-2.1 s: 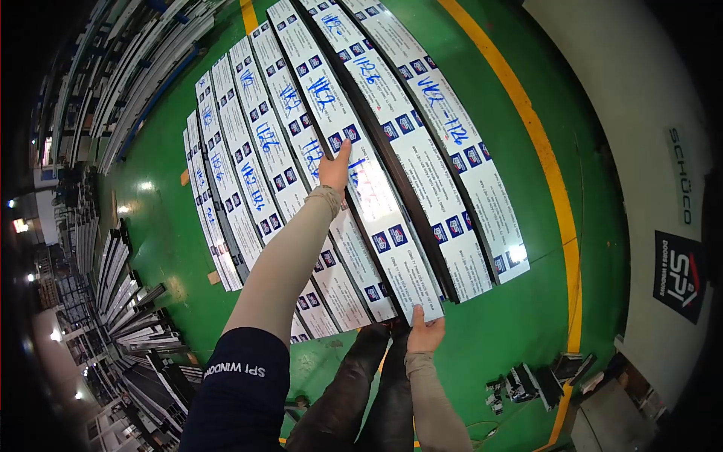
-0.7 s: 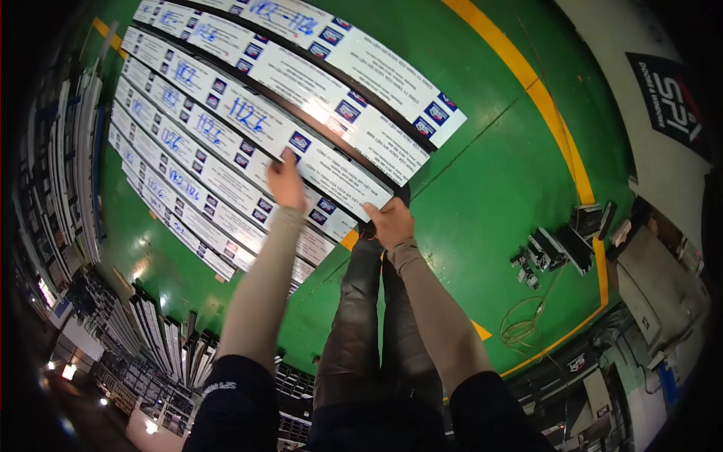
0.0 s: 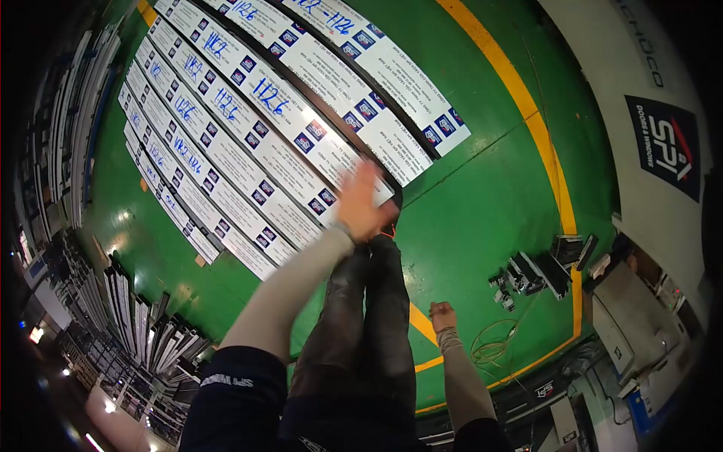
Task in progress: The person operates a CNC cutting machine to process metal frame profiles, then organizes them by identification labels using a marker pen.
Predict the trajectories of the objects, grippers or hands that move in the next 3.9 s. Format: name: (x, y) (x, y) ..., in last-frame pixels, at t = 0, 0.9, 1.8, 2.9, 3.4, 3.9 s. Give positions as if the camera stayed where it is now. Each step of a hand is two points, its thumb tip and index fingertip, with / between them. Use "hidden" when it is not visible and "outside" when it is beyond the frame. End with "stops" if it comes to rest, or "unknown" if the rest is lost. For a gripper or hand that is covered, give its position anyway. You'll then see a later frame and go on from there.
white film-covered metal profile: (258, 88) (258, 88) (258, 88) (258, 88) (258, 88) (255, 47)
left hand: (392, 204)/(372, 168) (214, 177)/(218, 189) (382, 29)/(379, 61) unknown
right hand: (431, 304)/(434, 309) (520, 327)/(510, 324) (606, 29)/(601, 33) unknown

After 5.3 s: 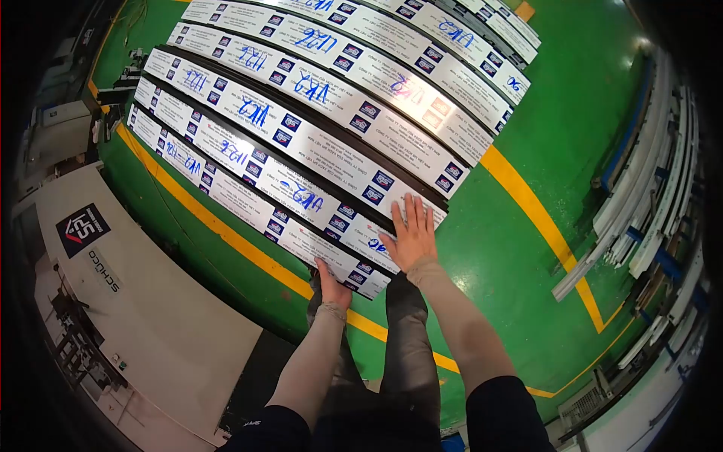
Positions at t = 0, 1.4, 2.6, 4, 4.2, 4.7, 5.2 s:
white film-covered metal profile: (269, 122) (313, 68) (313, 68) hidden hidden hidden hidden
left hand: (317, 258)/(336, 248) (220, 363)/(229, 360) (83, 217)/(87, 216) unknown
right hand: (386, 236)/(400, 202) (145, 348)/(160, 322) (75, 123)/(87, 111) unknown

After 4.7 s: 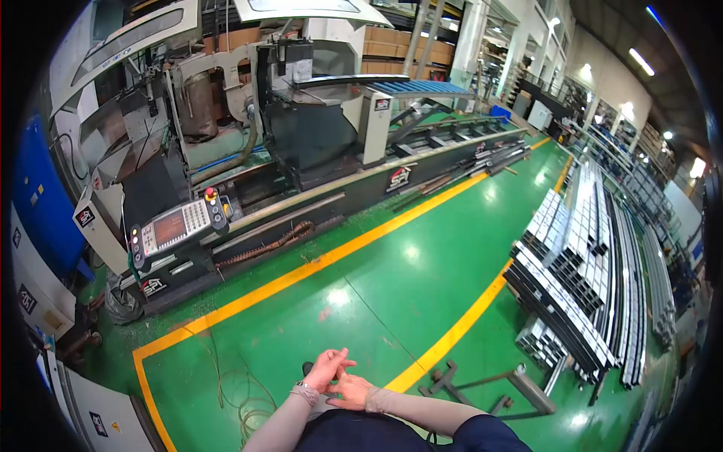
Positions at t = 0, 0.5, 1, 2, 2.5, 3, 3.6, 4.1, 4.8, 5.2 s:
white film-covered metal profile: (355, 80) (355, 80) (355, 80) (349, 84) (349, 86) (340, 90) (253, 114) (219, 120) stops
left hand: (345, 350)/(346, 359) (322, 224)/(316, 225) (282, 166)/(282, 169) (298, 78)/(295, 83) (307, 76)/(307, 78) (277, 78)/(276, 79) (172, 117)/(173, 119) (149, 128)/(145, 132) (132, 200)/(130, 209) (153, 242)/(154, 259)
right hand: (332, 403)/(326, 393) (296, 261)/(299, 244) (308, 194)/(312, 196) (346, 187)/(348, 192) (355, 79)/(356, 82) (331, 69)/(328, 73) (238, 90)/(236, 92) (208, 104)/(207, 108) (199, 106)/(200, 113) (200, 106)/(200, 113)

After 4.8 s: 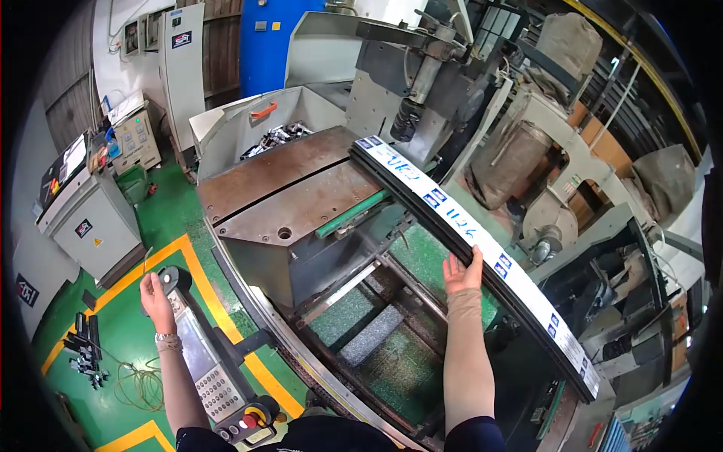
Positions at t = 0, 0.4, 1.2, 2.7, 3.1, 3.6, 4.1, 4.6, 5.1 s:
white film-covered metal profile: (486, 249) (486, 244) (490, 242) (494, 269) (476, 243) (464, 237) (466, 228) stops
left hand: (152, 278)/(151, 276) (163, 328)/(156, 333) (172, 323)/(158, 332) (158, 329)/(162, 329) (143, 303)/(158, 300) stops
right hand: (477, 246)/(468, 248) (481, 246)/(468, 251) (480, 245)/(468, 248) (474, 279)/(510, 256) (477, 264)/(511, 256) (462, 269)/(489, 238) (474, 269)/(486, 235) stops

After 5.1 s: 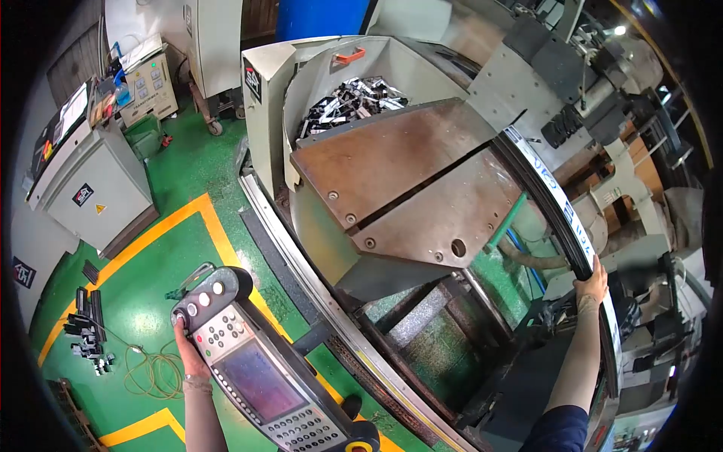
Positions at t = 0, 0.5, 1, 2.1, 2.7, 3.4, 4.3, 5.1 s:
white film-covered metal profile: (584, 246) (580, 239) (578, 235) (577, 235) (597, 273) stops
right hand: (578, 286)/(597, 255) (578, 285)/(596, 254) (576, 287)/(596, 254) (575, 287)/(596, 254) (422, 411)/(451, 382) (624, 344)/(639, 346) (609, 291)/(619, 287) outside

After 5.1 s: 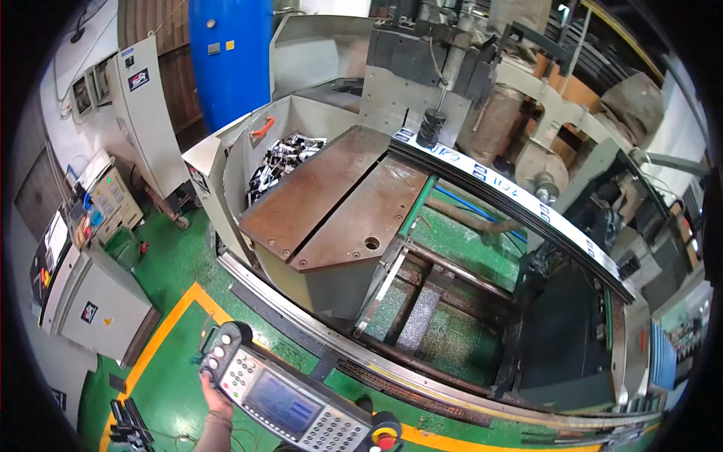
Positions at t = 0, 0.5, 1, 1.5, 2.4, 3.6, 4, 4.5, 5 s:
right hand: outside/(406, 447) outside outside outside outside stops

